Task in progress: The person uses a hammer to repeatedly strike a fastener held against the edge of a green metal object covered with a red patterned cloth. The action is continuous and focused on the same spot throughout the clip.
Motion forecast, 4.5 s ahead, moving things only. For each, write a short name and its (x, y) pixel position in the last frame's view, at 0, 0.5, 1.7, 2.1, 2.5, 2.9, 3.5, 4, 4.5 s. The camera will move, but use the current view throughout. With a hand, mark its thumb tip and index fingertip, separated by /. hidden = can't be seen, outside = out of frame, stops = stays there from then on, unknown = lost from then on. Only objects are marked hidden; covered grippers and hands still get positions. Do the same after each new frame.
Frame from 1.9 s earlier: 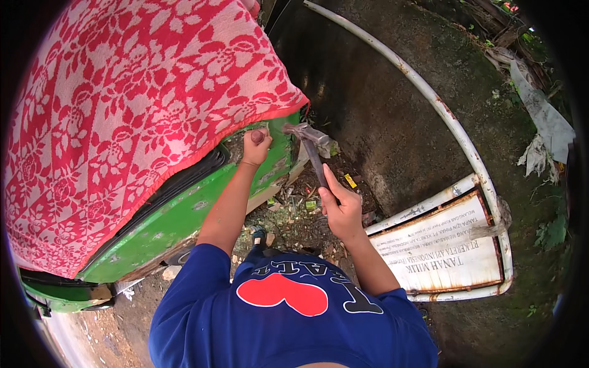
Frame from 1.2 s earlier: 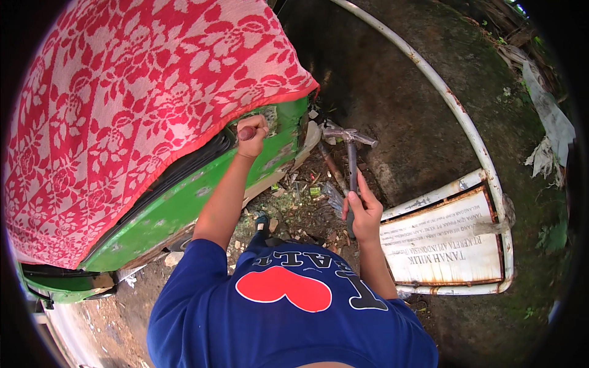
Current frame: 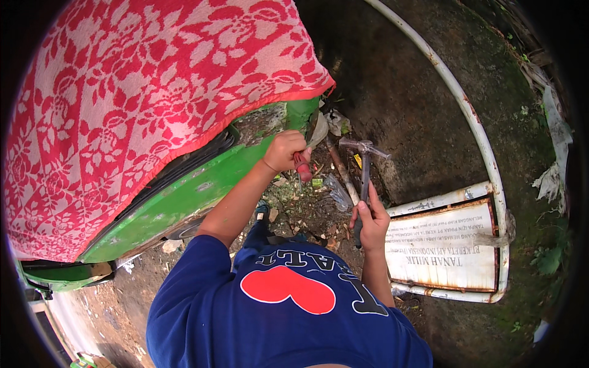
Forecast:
metal hammer with dark grip: (365, 177) (345, 195) (379, 188) (372, 188) (368, 187) (345, 191) (365, 199) (369, 191) (365, 189)
red-handled screwdriver: (300, 163) (303, 142) (301, 162) (303, 160) (302, 157) (308, 142) (311, 148) (310, 161) (318, 153)
left hand: (309, 149)/(294, 151) (311, 131)/(297, 135) (309, 145)/(296, 148) (310, 145)/(298, 147) (310, 142)/(297, 146) (314, 131)/(302, 137) (316, 138)/(304, 139) (314, 152)/(308, 150) (317, 147)/(310, 144)
right hand: (360, 203)/(366, 182) (353, 213)/(350, 199) (373, 210)/(368, 195) (367, 213)/(363, 199) (365, 213)/(361, 198) (352, 213)/(351, 197) (359, 222)/(367, 202) (365, 217)/(370, 196) (362, 214)/(367, 193)

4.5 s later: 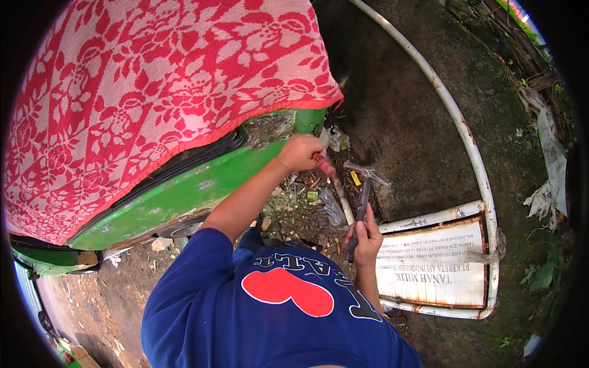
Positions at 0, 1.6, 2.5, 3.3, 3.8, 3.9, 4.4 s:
metal hammer with dark grip: (364, 199) (370, 186) (363, 167) (381, 194) (364, 204) (361, 204) (355, 195)
red-handled screwdriver: (321, 162) (335, 147) (320, 137) (292, 160) (272, 182) (266, 181) (262, 183)
left hand: (321, 156)/(315, 153) (332, 149)/(327, 145) (319, 142)/(315, 139) (299, 160)/(291, 155) (281, 181)/(286, 172) (278, 182)/(283, 171) (275, 175)/(277, 171)
right hand: (359, 222)/(365, 203) (369, 212)/(378, 193) (364, 194)/(369, 174) (373, 218)/(376, 200) (360, 225)/(360, 209) (359, 224)/(358, 209) (350, 211)/(345, 207)

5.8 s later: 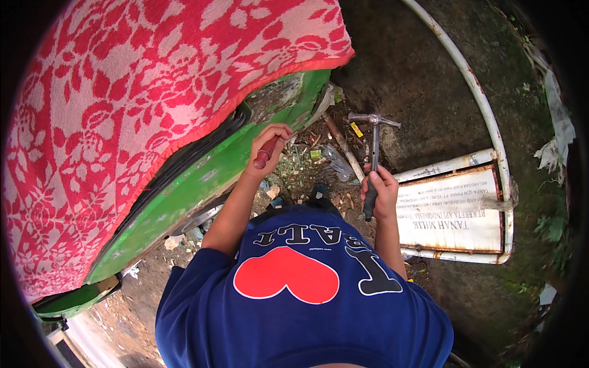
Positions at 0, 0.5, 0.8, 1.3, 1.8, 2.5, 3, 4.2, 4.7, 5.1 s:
metal hammer with dark grip: (373, 153) (372, 155) (372, 156) (370, 161) (378, 164) (412, 160) (413, 143) (388, 116) (372, 115) (397, 111)
red-handled screwdriver: (267, 149) (273, 151) (276, 156) (274, 158) (289, 148) (347, 131) (317, 117) (283, 83) (286, 89) (274, 85)
left hand: (283, 139)/(285, 138) (285, 140)/(289, 138) (287, 146)/(292, 137) (289, 143)/(292, 133) (301, 137)/(303, 129) (343, 137)/(341, 129) (332, 114)/(322, 115) (305, 83)/(300, 88) (306, 88)/(301, 89) (299, 89)/(291, 90)

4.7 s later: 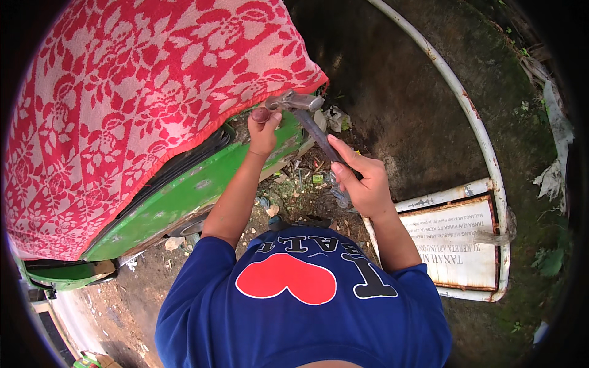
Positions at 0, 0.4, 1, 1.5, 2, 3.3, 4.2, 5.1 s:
metal hammer with dark grip: (319, 138) (350, 134) (349, 138) (339, 135) (341, 135) (343, 142) (341, 137) (332, 138)
red-handled screwdriver: (261, 115) (248, 111) (245, 117) (245, 115) (245, 121) (237, 134) (245, 137) (259, 132)
left hand: (278, 115)/(275, 115) (269, 115)/(263, 116) (267, 120)/(262, 118) (267, 106)/(264, 113) (268, 113)/(263, 121) (261, 120)/(253, 132) (271, 125)/(262, 133) (280, 119)/(272, 128)
right hand: (334, 167)/(330, 137) (355, 165)/(354, 138) (355, 167)/(353, 140) (348, 164)/(345, 136) (350, 164)/(348, 137) (352, 171)/(349, 144) (350, 166)/(347, 140) (343, 168)/(339, 140)

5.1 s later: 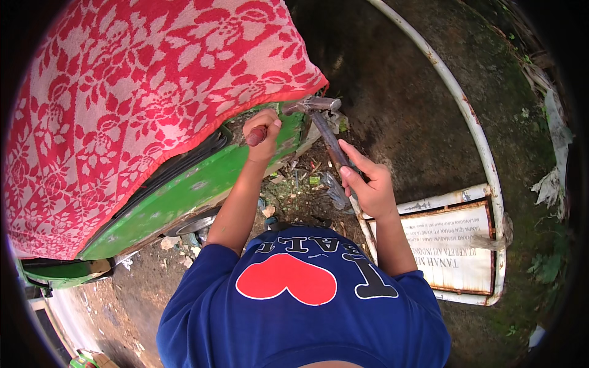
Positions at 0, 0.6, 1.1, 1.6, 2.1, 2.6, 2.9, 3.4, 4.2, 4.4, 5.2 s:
metal hammer with dark grip: (331, 143) (301, 182) (360, 158) (357, 161) (358, 165) (315, 134) (316, 132) (337, 132) (335, 134) (313, 132) (340, 128)
red-handled screwdriver: (257, 134) (249, 139) (240, 139) (249, 137) (251, 127) (266, 110) (266, 107) (262, 106) (256, 104) (258, 105) (252, 101)
left hand: (278, 122)/(270, 131) (272, 127)/(264, 135) (265, 125)/(256, 135) (274, 126)/(263, 134) (276, 120)/(264, 128) (283, 106)/(275, 115) (284, 106)/(279, 111) unknown
right hand: (342, 173)/(338, 145) (327, 203)/(318, 179) (365, 186)/(366, 163) (363, 188)/(362, 166) (365, 190)/(363, 168) (342, 163)/(336, 134) (341, 163)/(335, 133) (347, 166)/(346, 137) (346, 166)/(345, 136) (338, 160)/(333, 131) (349, 166)/(350, 133)

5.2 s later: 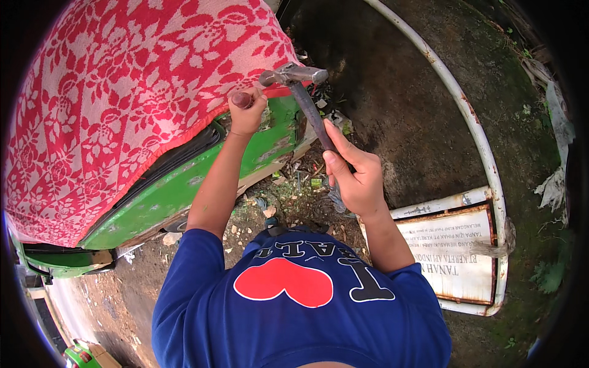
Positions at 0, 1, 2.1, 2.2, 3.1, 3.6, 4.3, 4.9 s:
metal hammer with dark grip: (315, 120) (371, 165) (363, 174) (355, 174) (383, 147) (381, 139) (363, 135) (375, 133)
red-handled screwdriver: (242, 98) (311, 148) (312, 130) (310, 128) (315, 105) (314, 96) (317, 110) (312, 120)
left hand: (265, 96)/(254, 108) (309, 145)/(303, 139) (309, 136)/(303, 130) (309, 135)/(303, 129) (318, 114)/(307, 109) (315, 105)/(308, 101) (316, 117)/(307, 113) (309, 127)/(302, 120)
right hand: (326, 157)/(325, 124) (367, 193)/(373, 169) (361, 207)/(368, 183) (360, 204)/(365, 180) (367, 174)/(376, 146) (366, 167)/(377, 140) (355, 167)/(366, 141) (364, 163)/(377, 138)

